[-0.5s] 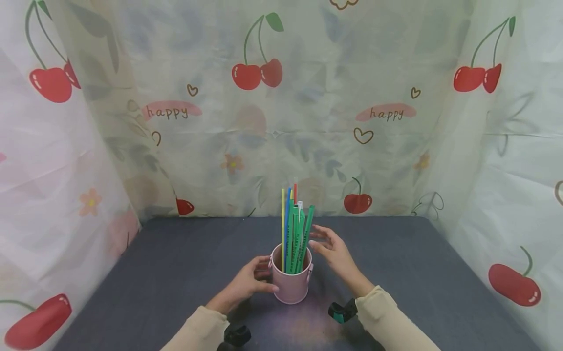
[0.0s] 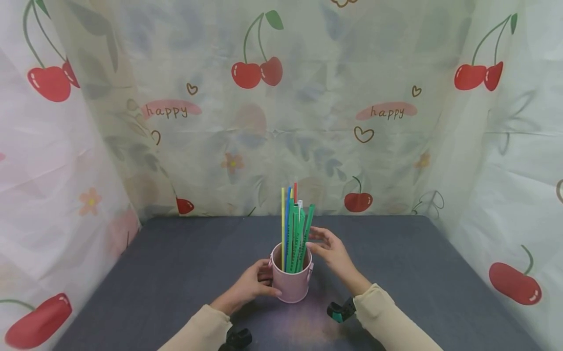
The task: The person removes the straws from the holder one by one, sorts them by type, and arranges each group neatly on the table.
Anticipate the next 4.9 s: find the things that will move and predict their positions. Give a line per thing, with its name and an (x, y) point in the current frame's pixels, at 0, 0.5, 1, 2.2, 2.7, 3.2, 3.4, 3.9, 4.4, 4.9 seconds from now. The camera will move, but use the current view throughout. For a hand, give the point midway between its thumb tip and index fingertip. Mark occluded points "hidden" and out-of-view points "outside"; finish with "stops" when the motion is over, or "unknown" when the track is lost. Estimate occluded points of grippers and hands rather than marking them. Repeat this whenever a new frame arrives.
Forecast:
green wrapped straw: (306, 238) (306, 239) (306, 239) (305, 239) (306, 239) (305, 239) (306, 239) (312, 233) (332, 213) (345, 217)
right hand: (307, 234) (306, 235) (305, 236) (303, 237) (304, 239) (303, 238) (303, 238) (311, 227) (336, 203) (348, 205)

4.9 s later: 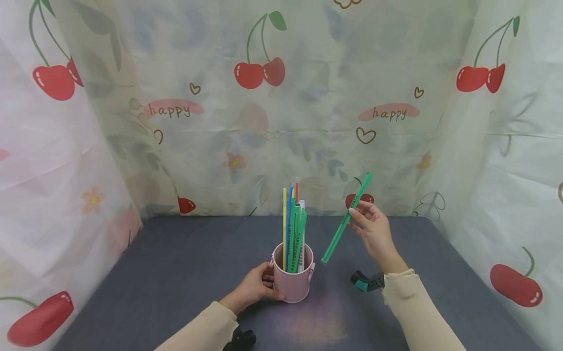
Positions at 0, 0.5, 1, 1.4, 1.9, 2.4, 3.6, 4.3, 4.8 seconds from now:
green wrapped straw: (347, 217) (336, 241) (330, 260) (326, 267) (325, 271) stops
right hand: (350, 205) (336, 225) (328, 239) (322, 245) (321, 251) stops

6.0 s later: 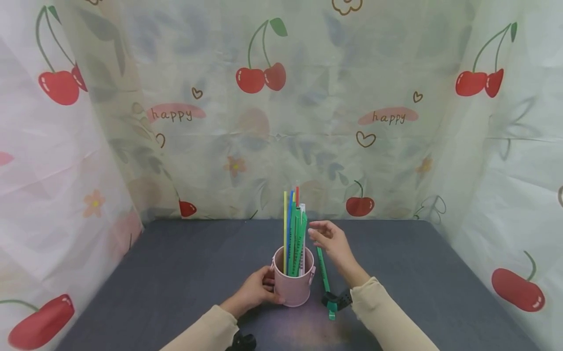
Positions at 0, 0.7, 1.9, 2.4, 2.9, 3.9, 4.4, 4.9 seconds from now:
green wrapped straw: (301, 246) (301, 246) (299, 245) (300, 244) (303, 242) (311, 238) (317, 234) (330, 222)
right hand: (309, 226) (302, 233) (300, 237) (301, 237) (304, 232) (313, 224) (324, 216) (341, 206)

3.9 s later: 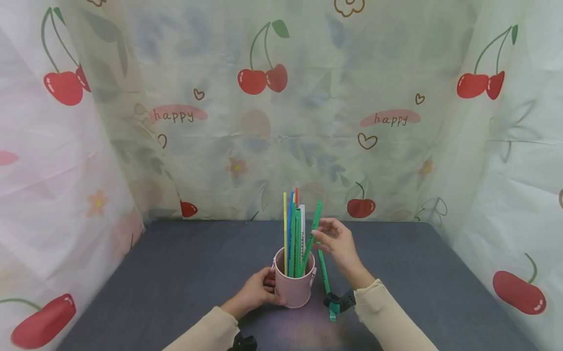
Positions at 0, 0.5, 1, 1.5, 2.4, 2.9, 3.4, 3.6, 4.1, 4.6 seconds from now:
green wrapped straw: (311, 239) (318, 235) (331, 224) (346, 221) (340, 249) (336, 268) (334, 275) stops
right hand: (314, 225) (325, 217) (342, 207) (354, 202) (341, 223) (332, 241) (329, 250) stops

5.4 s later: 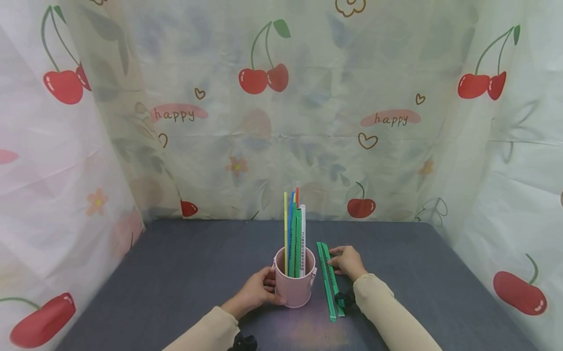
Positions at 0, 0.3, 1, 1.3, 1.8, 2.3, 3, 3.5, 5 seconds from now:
right hand: (328, 255) (328, 254) (329, 255) (329, 254) (328, 246) (321, 229) (308, 223) (301, 228) (296, 234)

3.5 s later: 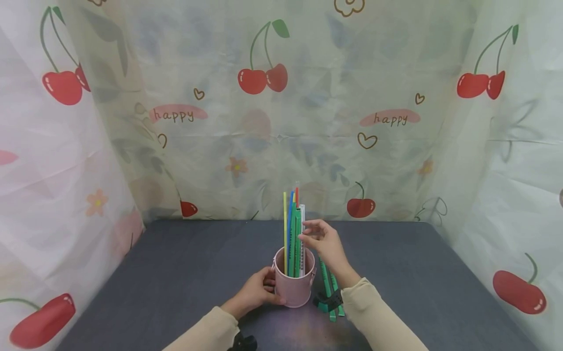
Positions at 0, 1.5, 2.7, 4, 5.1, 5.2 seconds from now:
green wrapped straw: (297, 243) (295, 243) (290, 243) (301, 239) (319, 228) (321, 226)
right hand: (300, 228) (296, 234) (292, 237) (302, 229) (323, 210) (326, 209)

